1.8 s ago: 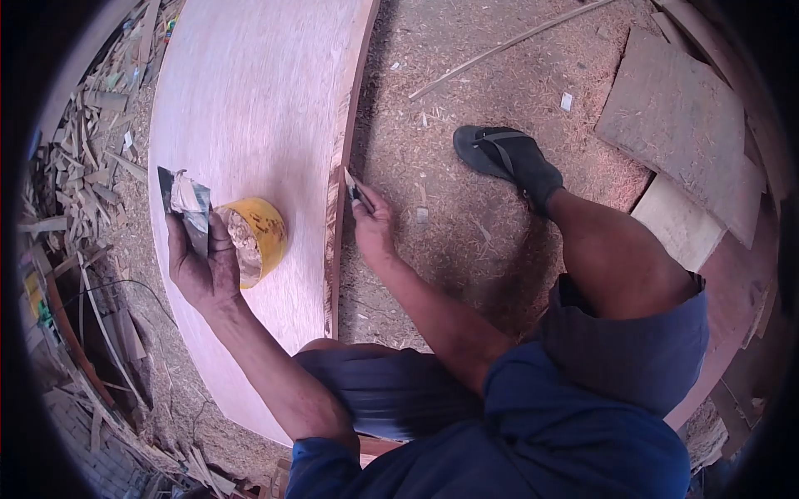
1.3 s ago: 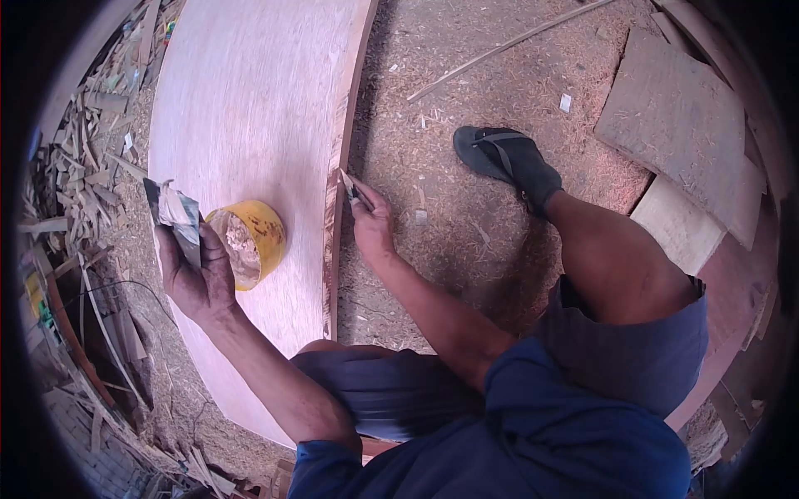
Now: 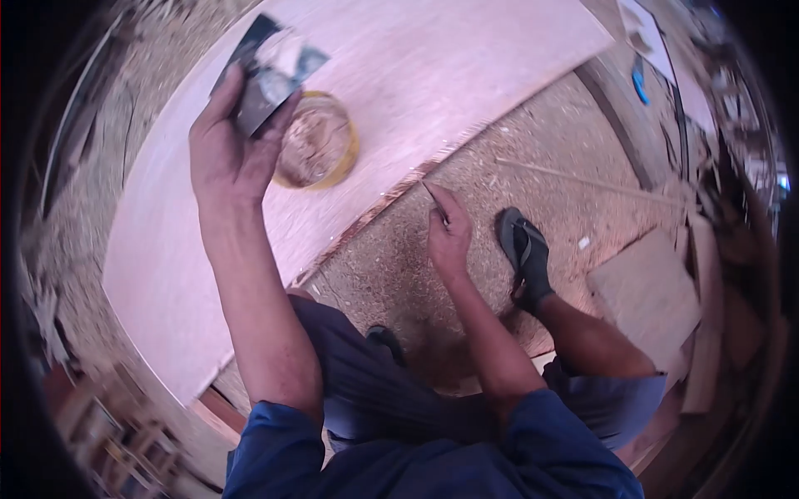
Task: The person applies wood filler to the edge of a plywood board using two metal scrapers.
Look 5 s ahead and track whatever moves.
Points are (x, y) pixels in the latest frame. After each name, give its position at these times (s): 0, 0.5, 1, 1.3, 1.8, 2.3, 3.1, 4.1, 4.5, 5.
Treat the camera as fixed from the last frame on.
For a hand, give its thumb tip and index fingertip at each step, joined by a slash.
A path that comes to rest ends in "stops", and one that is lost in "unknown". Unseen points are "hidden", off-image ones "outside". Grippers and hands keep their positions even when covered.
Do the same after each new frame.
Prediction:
wide metal scraper with a lump of filler: (270, 71) (208, 117) (192, 138) (200, 130) (229, 106) (256, 118) (331, 107) (315, 108) (336, 111) (299, 101)
small metal scraper blade: (434, 202) (371, 219) (369, 218) (371, 226) (390, 210) (398, 187) (415, 145) (425, 100) (392, 134) (397, 188)
left hand: (231, 74)/(249, 62) (168, 124)/(187, 106) (148, 130)/(174, 98) (157, 124)/(184, 91) (191, 110)/(213, 94) (229, 101)/(249, 94) (312, 82)/(330, 80) (295, 86)/(312, 81) (323, 92)/(335, 90) (276, 80)/(291, 79)
right hand: (429, 213)/(425, 186) (386, 239)/(357, 225) (381, 239)/(358, 219) (378, 243)/(356, 228) (400, 232)/(376, 209) (416, 200)/(389, 187) (414, 138)/(409, 117) (434, 121)/(399, 89) (428, 159)/(380, 137) (416, 207)/(386, 195)

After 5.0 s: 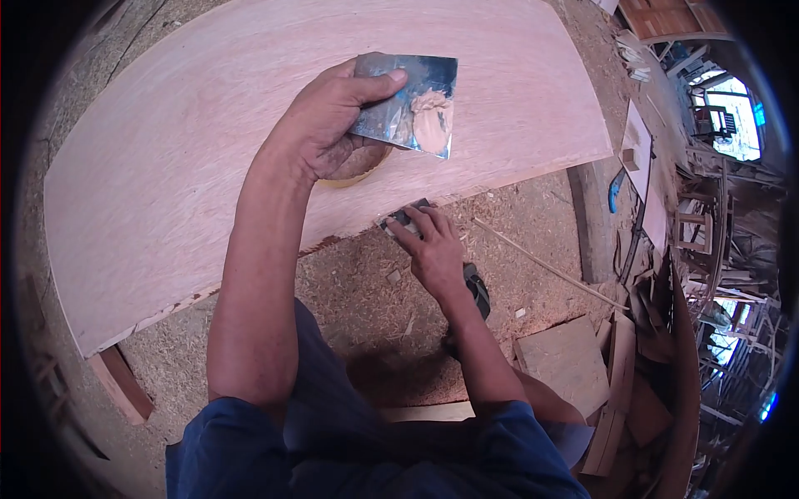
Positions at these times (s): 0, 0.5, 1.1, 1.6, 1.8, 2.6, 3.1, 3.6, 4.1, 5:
wide metal scraper with a lump of filler: (404, 104) (416, 106) (426, 110) (427, 110) (426, 112) (428, 109) (424, 105) (430, 110) (426, 109) (325, 79)
small metal scraper blade: (406, 218) (405, 228) (417, 217) (426, 213) (419, 221) (454, 203) (469, 199) (473, 197) (484, 195) (372, 220)
left hand: (404, 71)/(403, 76) (417, 76)/(412, 80) (426, 82)/(422, 84) (426, 83)/(423, 85) (427, 81)/(423, 86) (425, 82)/(422, 86) (421, 80)/(418, 84) (429, 84)/(425, 88) (424, 82)/(421, 85) (306, 51)/(323, 51)
right hand: (416, 242)/(394, 221) (410, 253)/(391, 227) (424, 243)/(407, 218) (429, 241)/(414, 212) (423, 246)/(408, 219) (458, 227)/(444, 204) (475, 227)/(459, 200) (482, 225)/(465, 197) (489, 220)/(475, 194) (384, 242)/(383, 220)

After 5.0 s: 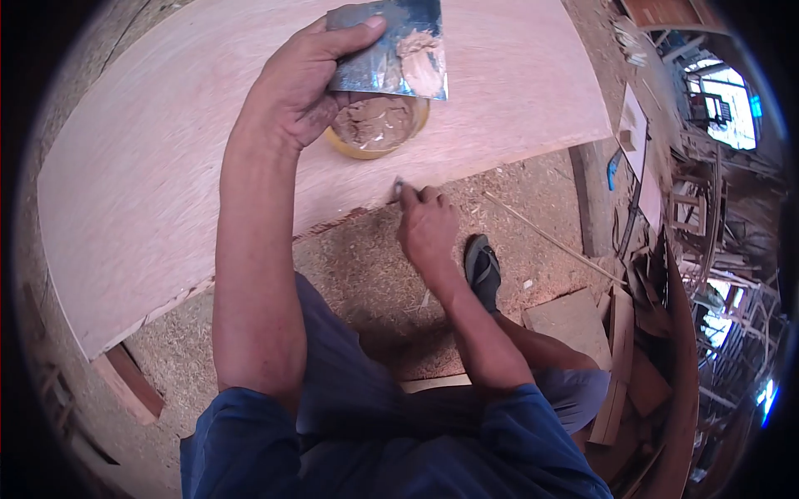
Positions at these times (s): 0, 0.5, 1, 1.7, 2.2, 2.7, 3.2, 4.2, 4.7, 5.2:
wide metal scraper with a lump of filler: (390, 49) (387, 60) (481, 86) (236, 215) (137, 386) (141, 340) (109, 317) (109, 359) (115, 363) (123, 382)
small metal scraper blade: (401, 191) (376, 208) (555, 126) (340, 212) (183, 365) (151, 361) (172, 330) (165, 323) (158, 334) (125, 309)
left hand: (379, 19)/(384, 22) (374, 32)/(381, 35) (484, 63)/(484, 58) (214, 205)/(219, 164) (114, 384)/(115, 363) (131, 335)/(133, 324) (97, 321)/(100, 304) (102, 363)/(99, 346) (107, 368)/(105, 352) (116, 388)/(113, 372)
right hand: (413, 212)/(411, 191) (386, 222)/(374, 199) (546, 153)/(567, 85) (354, 244)/(333, 212) (233, 362)/(172, 370) (167, 368)/(149, 363) (191, 339)/(168, 325) (179, 333)/(161, 318) (171, 341)/(161, 329) (130, 313)/(130, 302)

